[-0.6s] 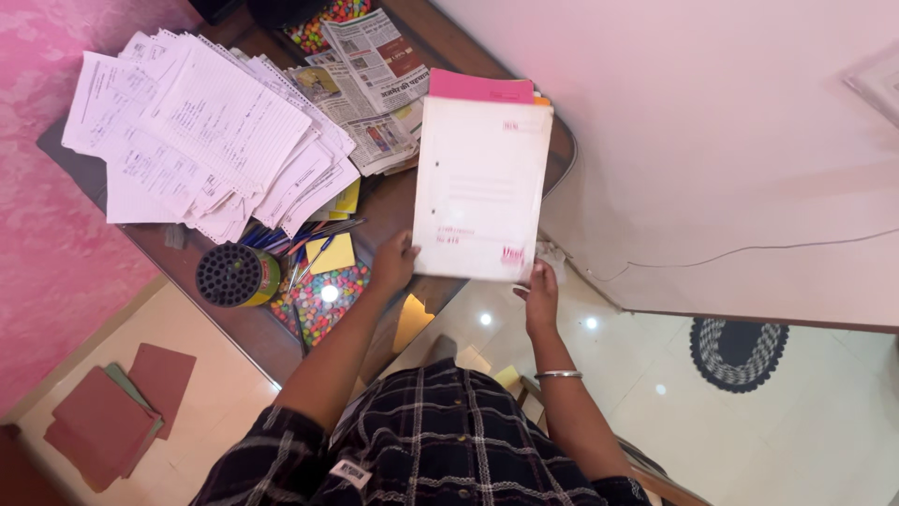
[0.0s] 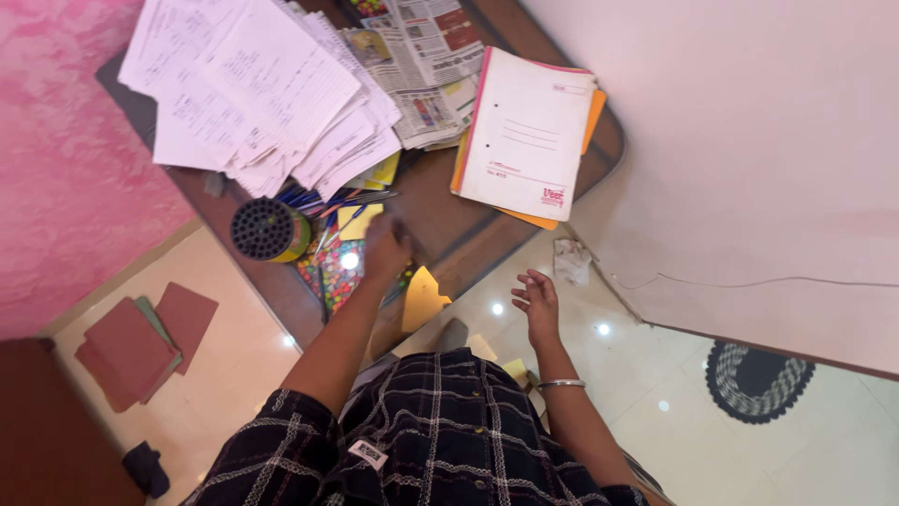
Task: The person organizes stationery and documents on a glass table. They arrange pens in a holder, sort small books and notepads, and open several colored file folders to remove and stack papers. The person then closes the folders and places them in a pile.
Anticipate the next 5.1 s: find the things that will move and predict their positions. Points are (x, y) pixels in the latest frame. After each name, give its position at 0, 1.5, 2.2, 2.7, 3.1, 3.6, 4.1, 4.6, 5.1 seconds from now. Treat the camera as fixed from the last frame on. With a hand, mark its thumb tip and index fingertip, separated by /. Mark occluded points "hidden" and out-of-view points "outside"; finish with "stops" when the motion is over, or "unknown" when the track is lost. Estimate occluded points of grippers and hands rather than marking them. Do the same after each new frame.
round black perforated pen holder: (267, 231) (369, 269) (392, 265) (387, 261) (388, 262) (331, 276) stops
blue-capped pen: hidden hidden hidden hidden (321, 231) (331, 246) (377, 264) (413, 270) (400, 267)
blue-capped pen: hidden hidden hidden hidden hidden (308, 229) (321, 235) (323, 231) (339, 254)
left hand: (405, 237)/(389, 213) (382, 302)/(385, 250) (311, 244)/(311, 215) (340, 236)/(335, 219) (312, 253)/(307, 236) (304, 252)/(308, 248) (319, 257)/(318, 244) (329, 242)/(330, 232) (341, 256)/(343, 247)
right hand: (530, 280)/(528, 272) (439, 280)/(445, 273) (426, 286)/(450, 272) (415, 285)/(440, 271) (417, 283)/(442, 271) (349, 282)/(357, 265) (378, 276)/(381, 269) (409, 275)/(409, 268) (395, 272)/(395, 265)

